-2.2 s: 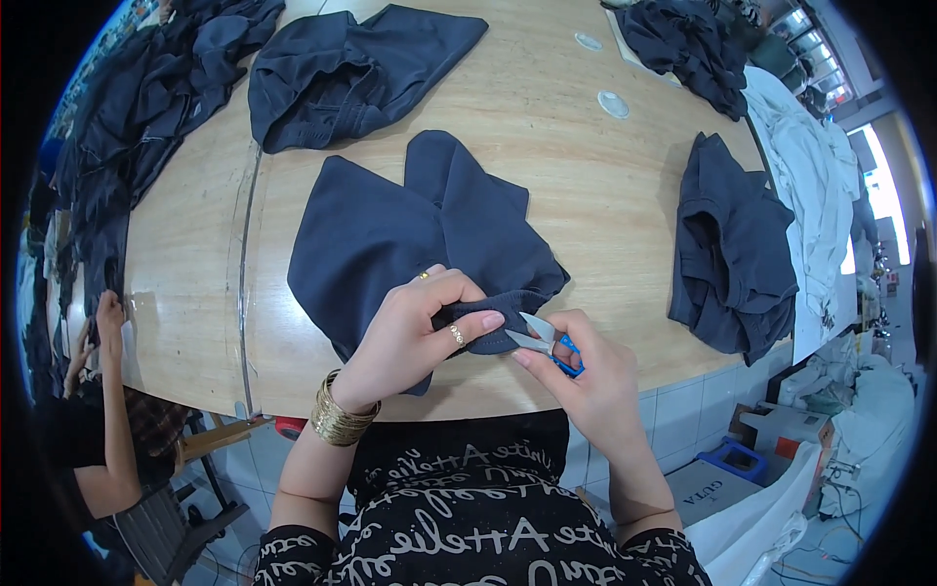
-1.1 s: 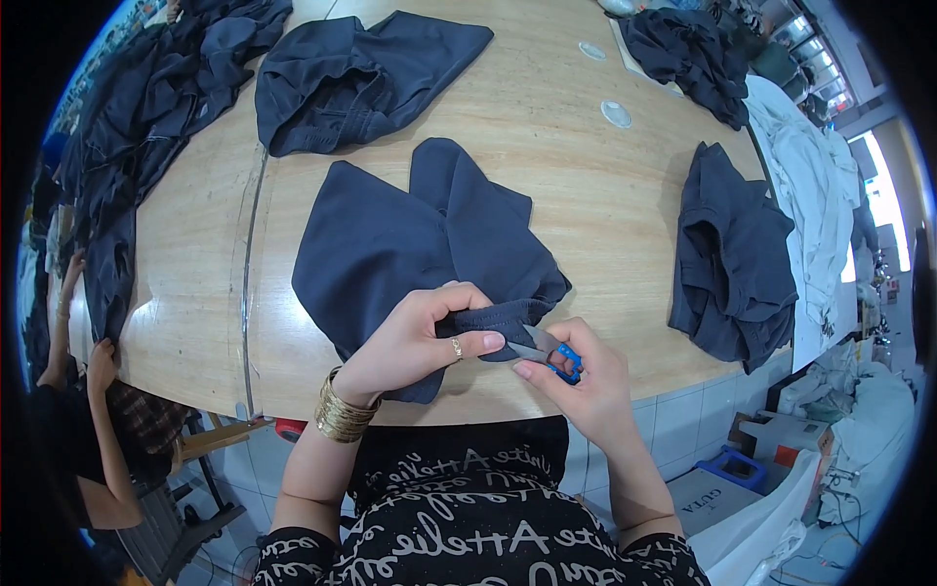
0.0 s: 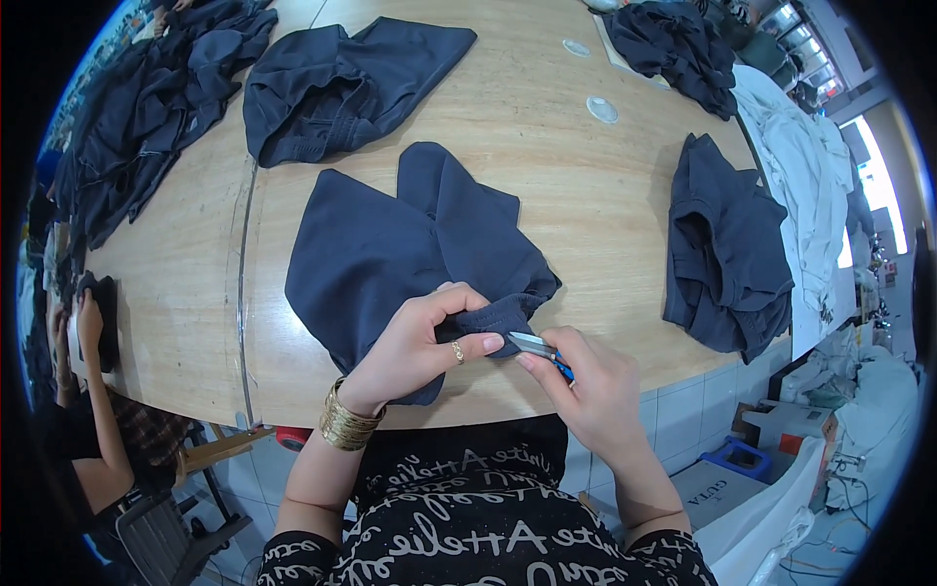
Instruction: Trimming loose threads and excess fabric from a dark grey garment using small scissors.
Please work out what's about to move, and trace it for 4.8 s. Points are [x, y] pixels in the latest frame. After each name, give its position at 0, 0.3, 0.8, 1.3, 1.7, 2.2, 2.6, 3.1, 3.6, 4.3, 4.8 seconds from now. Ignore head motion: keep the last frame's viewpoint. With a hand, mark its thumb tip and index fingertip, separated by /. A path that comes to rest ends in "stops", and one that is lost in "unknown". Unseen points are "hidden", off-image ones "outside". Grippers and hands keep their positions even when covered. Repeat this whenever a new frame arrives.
small blue-handled scissors: [549, 353] [551, 353] [550, 354] [550, 352] [550, 350] [625, 332] [540, 346] [535, 344] [532, 343] [566, 340] [575, 331]
right hand: [523, 358]/[545, 346] [526, 357]/[548, 347] [528, 360]/[550, 345] [527, 359]/[550, 345] [519, 354]/[531, 327] [578, 301]/[589, 296] [515, 367]/[538, 338] [515, 363]/[539, 342] [510, 361]/[535, 340] [511, 351]/[535, 318] [531, 326]/[538, 313]

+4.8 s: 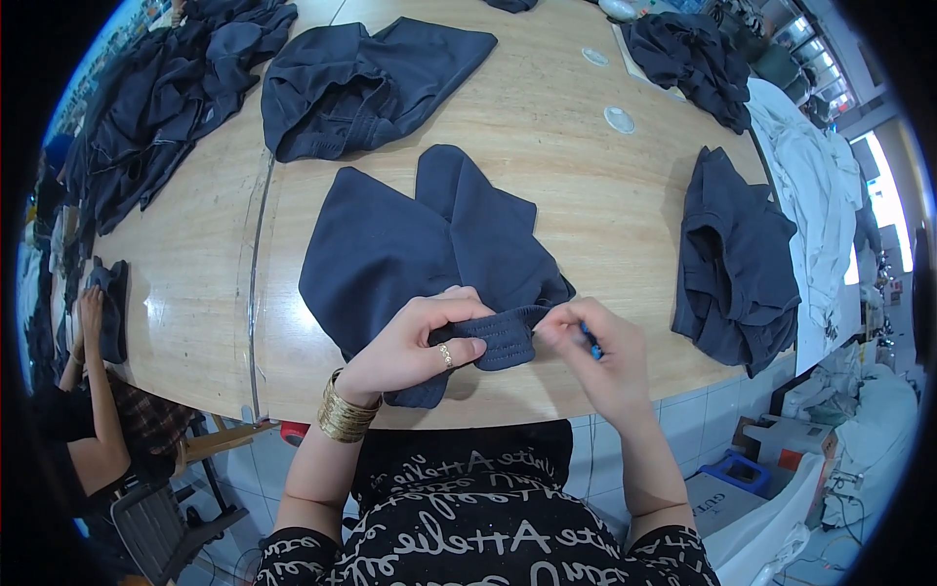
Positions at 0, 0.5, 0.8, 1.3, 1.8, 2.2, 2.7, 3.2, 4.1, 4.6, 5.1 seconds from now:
small blue-handled scissors: [589, 338] [608, 339] [580, 337] [603, 318] [559, 355] [664, 310] [652, 323] [611, 351] [613, 384] [584, 388] [578, 382]
left hand: [482, 350]/[498, 337] [488, 354]/[505, 338] [484, 358]/[506, 335] [424, 343]/[462, 325] [441, 351]/[490, 322] [469, 334]/[496, 315] [463, 345]/[487, 319] [554, 370]/[553, 353] [538, 380]/[558, 352] [539, 362]/[540, 351] [539, 351]/[548, 327]
right hand: [545, 333]/[553, 320] [559, 328]/[561, 319] [530, 335]/[545, 330] [565, 315]/[573, 308] [525, 347]/[533, 333] [612, 301]/[616, 297] [593, 314]/[595, 311] [560, 354]/[576, 332] [583, 399]/[605, 364] [572, 400]/[590, 384] [567, 392]/[584, 377]

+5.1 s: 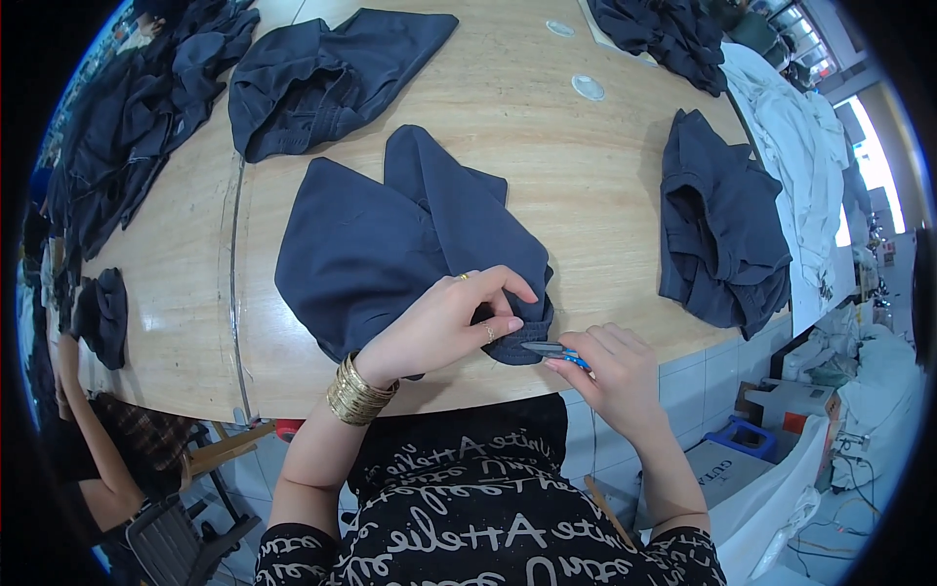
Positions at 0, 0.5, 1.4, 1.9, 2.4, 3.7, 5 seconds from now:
dark grey garment: [413, 243] [412, 244] [409, 240] [400, 238] [393, 246] [378, 242] [372, 251]
small blue-handled scissors: [562, 353] [559, 354] [624, 288] [504, 321] [549, 244] [464, 293] [489, 287]
left hand: [517, 323]/[525, 299] [516, 314]/[520, 296] [459, 302]/[466, 281] [396, 300]/[402, 278] [444, 334]/[447, 306] [383, 259]/[378, 248] [298, 329]/[283, 303]
right hand: [551, 365]/[568, 348] [548, 368]/[565, 347] [587, 285]/[587, 284] [476, 315]/[474, 292] [513, 252]/[520, 234] [440, 306]/[464, 286] [456, 287]/[472, 249]

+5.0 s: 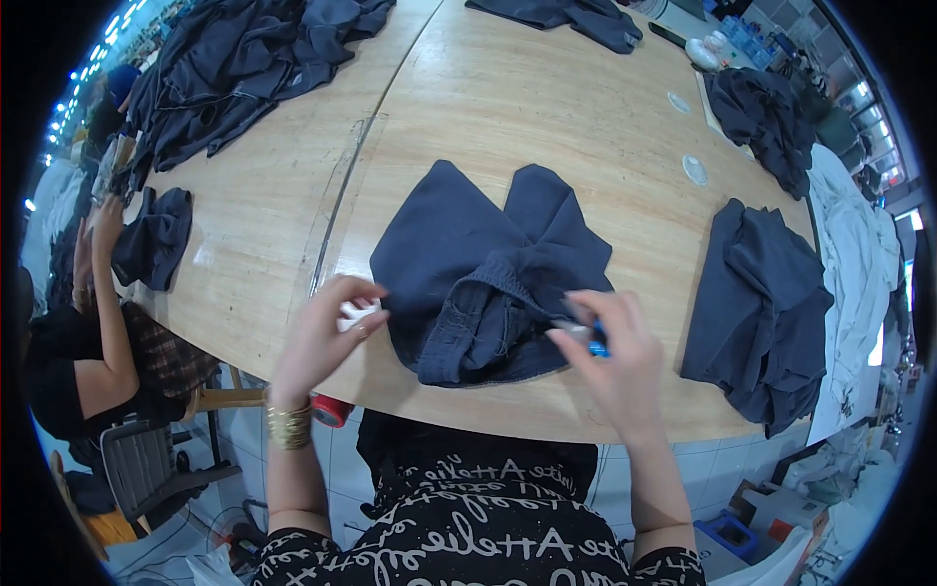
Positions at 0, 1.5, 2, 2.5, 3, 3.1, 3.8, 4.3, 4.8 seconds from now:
dark grey garment: [490, 272] [508, 279] stops
small blue-handled scissors: [589, 337] [575, 345] [636, 331] [586, 355] [604, 362] [587, 377] [590, 367] [580, 364] [571, 403]
left hand: [386, 320]/[378, 290] [527, 367]/[553, 339] [522, 338]/[537, 303] [528, 357]/[541, 306] [532, 343]/[547, 297] [537, 339]/[551, 297] [530, 336]/[545, 277] [533, 343]/[542, 269] [529, 335]/[530, 272]
right hand: [558, 328]/[584, 299] [544, 341]/[551, 327] [600, 337]/[595, 341] [549, 342]/[563, 324] [555, 376]/[567, 371] [546, 384]/[556, 374] [560, 344]/[564, 325] [548, 362]/[562, 325] [538, 408]/[546, 390]

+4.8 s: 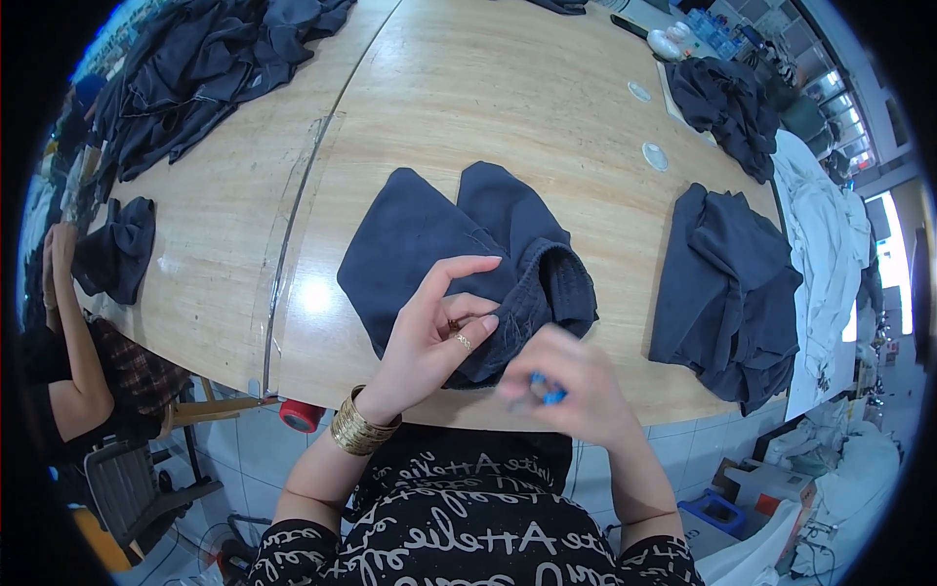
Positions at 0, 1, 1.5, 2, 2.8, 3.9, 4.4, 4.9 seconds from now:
small blue-handled scissors: [539, 391] [600, 332] [569, 291] [500, 277] [534, 359] [540, 281] [539, 250] [574, 309]
left hand: [492, 325]/[490, 262] [493, 330]/[491, 261] [492, 320]/[499, 271] [496, 323]/[499, 292] [484, 317]/[496, 283] [484, 305]/[490, 272] [465, 288]/[468, 285] [479, 293]/[478, 301]
right hand: [506, 398]/[512, 380] [544, 341]/[546, 295] [525, 298]/[536, 291] [487, 290]/[494, 270] [515, 364]/[519, 352] [496, 290]/[503, 288] [510, 260]/[505, 232] [559, 324]/[564, 289]

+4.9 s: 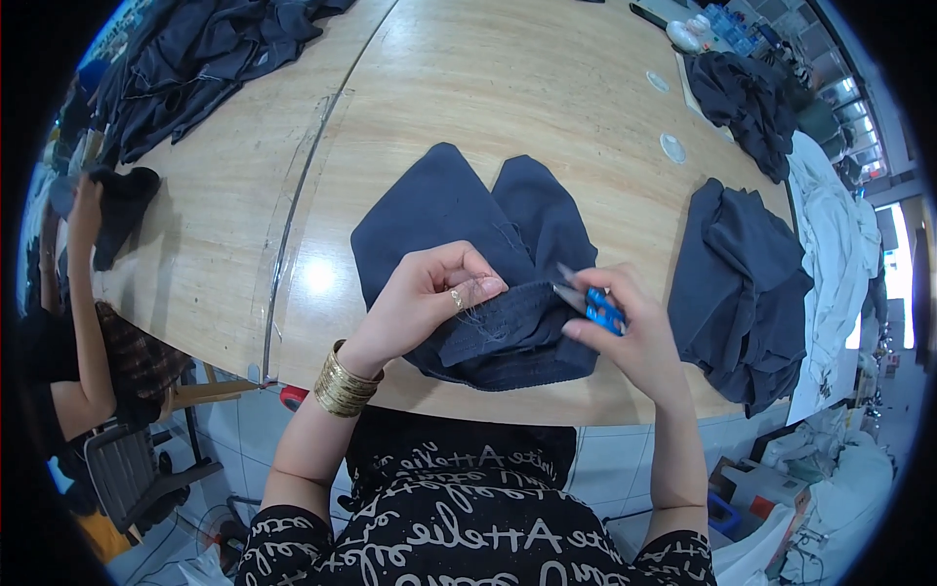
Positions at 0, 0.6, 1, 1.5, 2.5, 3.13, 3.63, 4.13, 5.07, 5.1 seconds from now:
small blue-handled scissors: [590, 302] [554, 306] [547, 310] [547, 309] [514, 330] [556, 371] [546, 337] [578, 343] [541, 294] [541, 296]
left hand: [491, 281]/[490, 289] [492, 294]/[487, 298] [501, 296]/[492, 301] [501, 298]/[495, 303] [469, 336]/[479, 264] [479, 340]/[488, 265] [488, 329]/[491, 267] [486, 328]/[490, 271] [475, 299]/[472, 291] [474, 296]/[472, 291]
right hand: [574, 317]/[581, 281] [542, 329]/[564, 294] [534, 330]/[556, 298] [536, 329]/[555, 298] [489, 340]/[491, 298] [520, 391]/[523, 370] [505, 343]/[522, 315] [533, 346]/[531, 331] [526, 314]/[539, 288] [527, 316]/[540, 290]

